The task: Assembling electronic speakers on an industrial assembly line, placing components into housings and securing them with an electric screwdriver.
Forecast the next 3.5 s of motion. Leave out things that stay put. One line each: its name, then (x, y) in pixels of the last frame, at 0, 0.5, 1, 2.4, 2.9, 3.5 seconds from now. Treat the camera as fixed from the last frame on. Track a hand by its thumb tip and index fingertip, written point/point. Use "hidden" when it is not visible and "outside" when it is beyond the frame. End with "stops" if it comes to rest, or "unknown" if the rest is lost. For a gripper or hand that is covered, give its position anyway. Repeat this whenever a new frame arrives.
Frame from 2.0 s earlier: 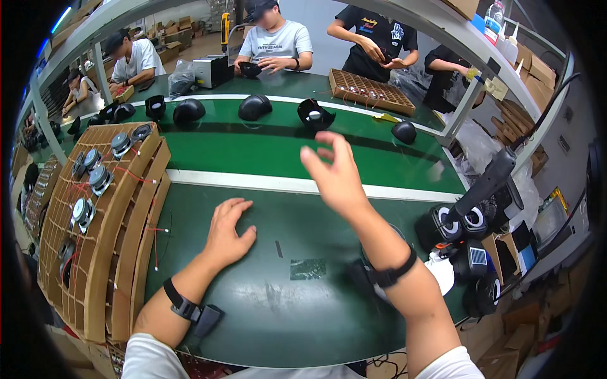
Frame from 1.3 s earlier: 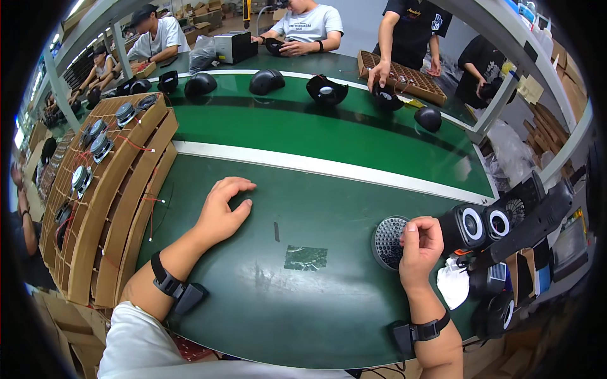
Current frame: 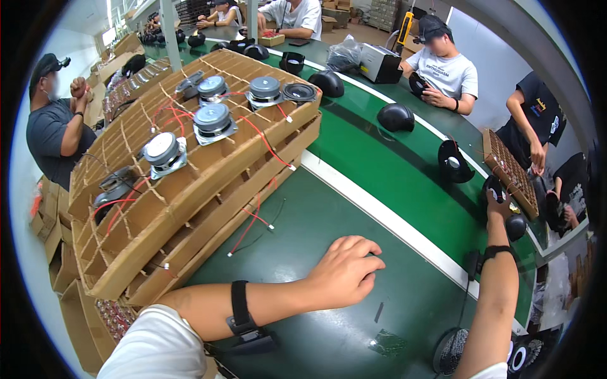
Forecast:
black speaker housing with driver and red wire: (493, 191) (438, 269) (394, 348) (391, 350) (393, 350) (383, 345)
left hand: (366, 278)/(379, 267) (378, 274)/(385, 254) (369, 363)/(410, 323) (370, 367)/(397, 341) (373, 367)/(399, 342) (358, 367)/(388, 350)
right hand: (488, 191)/(507, 196) (434, 297)/(470, 251) (391, 371)/(413, 343) (383, 364)/(406, 342) (387, 365)/(409, 343) unknown

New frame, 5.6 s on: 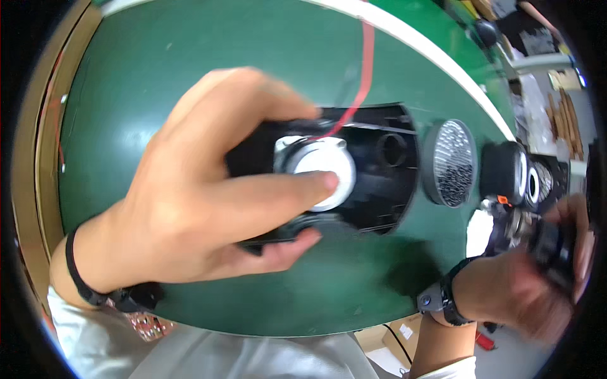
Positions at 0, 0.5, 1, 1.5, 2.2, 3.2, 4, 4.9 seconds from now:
black speaker housing with driver and red wire: (321, 176) (330, 172) (333, 169) (327, 164) (320, 157) (302, 179) (337, 184) (356, 179)
dark electric screwdriver: (560, 251) (474, 249) (467, 237) (459, 248) (562, 187) (548, 137) (529, 269) (484, 262)
left hand: (279, 224)/(319, 172) (292, 223)/(329, 176) (301, 224)/(331, 178) unknown
right hand: (528, 231)/(537, 241) (549, 280)/(524, 283) (563, 259)/(554, 236) (531, 285)/(555, 223) (584, 173)/(581, 157) (532, 106)/(538, 97) unknown

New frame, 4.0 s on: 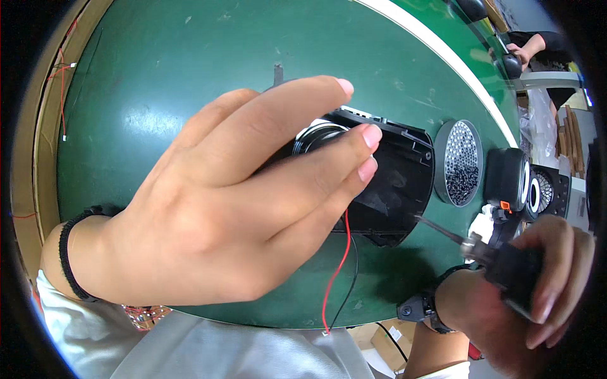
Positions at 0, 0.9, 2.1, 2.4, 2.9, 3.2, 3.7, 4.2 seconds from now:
black speaker housing with driver and red wire: (365, 180) (394, 178) (394, 177) (391, 181) (383, 162) (353, 177) (354, 169) (357, 98)
dark electric screwdriver: (526, 280) (514, 259) (506, 261) (508, 253) (521, 251) (566, 236) hidden hidden
left hand: (299, 191)/(342, 156) (327, 190)/(367, 162) (335, 178)/(359, 160) (333, 191)/(360, 169) (307, 194)/(346, 158) (293, 216)/(344, 167) (294, 189)/(367, 102) (287, 128)/outside

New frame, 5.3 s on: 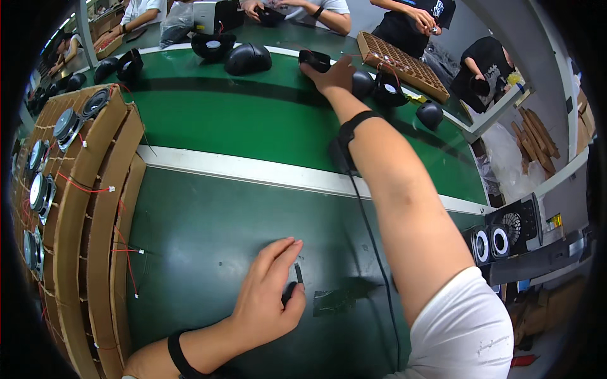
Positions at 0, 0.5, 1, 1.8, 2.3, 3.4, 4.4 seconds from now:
black speaker housing with driver and red wire: (388, 91) (388, 87) (357, 194) (353, 313) (353, 312) (350, 314) (342, 287)
dark electric screwdriver: (545, 258) (545, 258) (545, 258) hidden hidden (504, 261) (482, 237)
left hand: (295, 286)/(299, 244) (296, 286)/(302, 246) (301, 286)/(302, 240) (334, 336)/(343, 305) (333, 332)/(344, 301) (332, 336)/(338, 308) (316, 306)/(330, 279)
right hand: (307, 66)/(347, 58) (378, 98)/(405, 102) (369, 222)/(387, 173) (378, 321)/(372, 302) (380, 311)/(381, 286) (512, 264)/(520, 234) (484, 222)/(485, 213)

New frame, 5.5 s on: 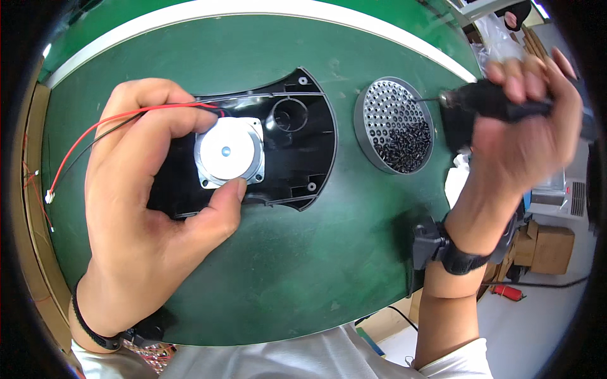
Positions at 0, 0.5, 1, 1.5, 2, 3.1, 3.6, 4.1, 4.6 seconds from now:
black speaker housing with driver and red wire: (245, 150) (256, 151) (273, 144) (278, 135) (271, 139) (278, 202) (270, 201) (296, 208) (278, 214)
dark electric screwdriver: (517, 102) (469, 210) (410, 195) (426, 217) (363, 274) (515, 141) (509, 136) (518, 138) (516, 114)
left hand: (203, 187)/(204, 128) (234, 177)/(224, 119) (236, 184)/(232, 121) (245, 196)/(234, 128) (228, 196)/(216, 147) (258, 239)/(256, 183) (253, 230)/(251, 161) (267, 238)/(285, 152) (266, 254)/(274, 159)

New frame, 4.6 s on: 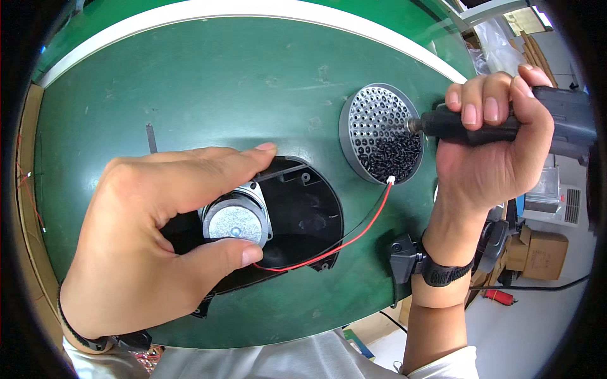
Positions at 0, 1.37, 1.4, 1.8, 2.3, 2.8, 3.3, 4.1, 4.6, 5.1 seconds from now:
black speaker housing with driver and red wire: (256, 223) (286, 212) (288, 213) (312, 200) (320, 198) (327, 197) (266, 233) (253, 220) outside hidden
dark electric screwdriver: (507, 123) (485, 261) (477, 264) (428, 260) (392, 261) (370, 282) (563, 190) hidden hidden hidden
left hand: (245, 261)/(253, 168) (242, 227)/(272, 158) (240, 227)/(271, 160) (262, 239)/(276, 164) (263, 233)/(277, 168) (252, 228)/(266, 162) (241, 208)/(262, 146) (190, 45)/(235, 88) (160, 54)/(171, 43) (192, 68)/(197, 55)

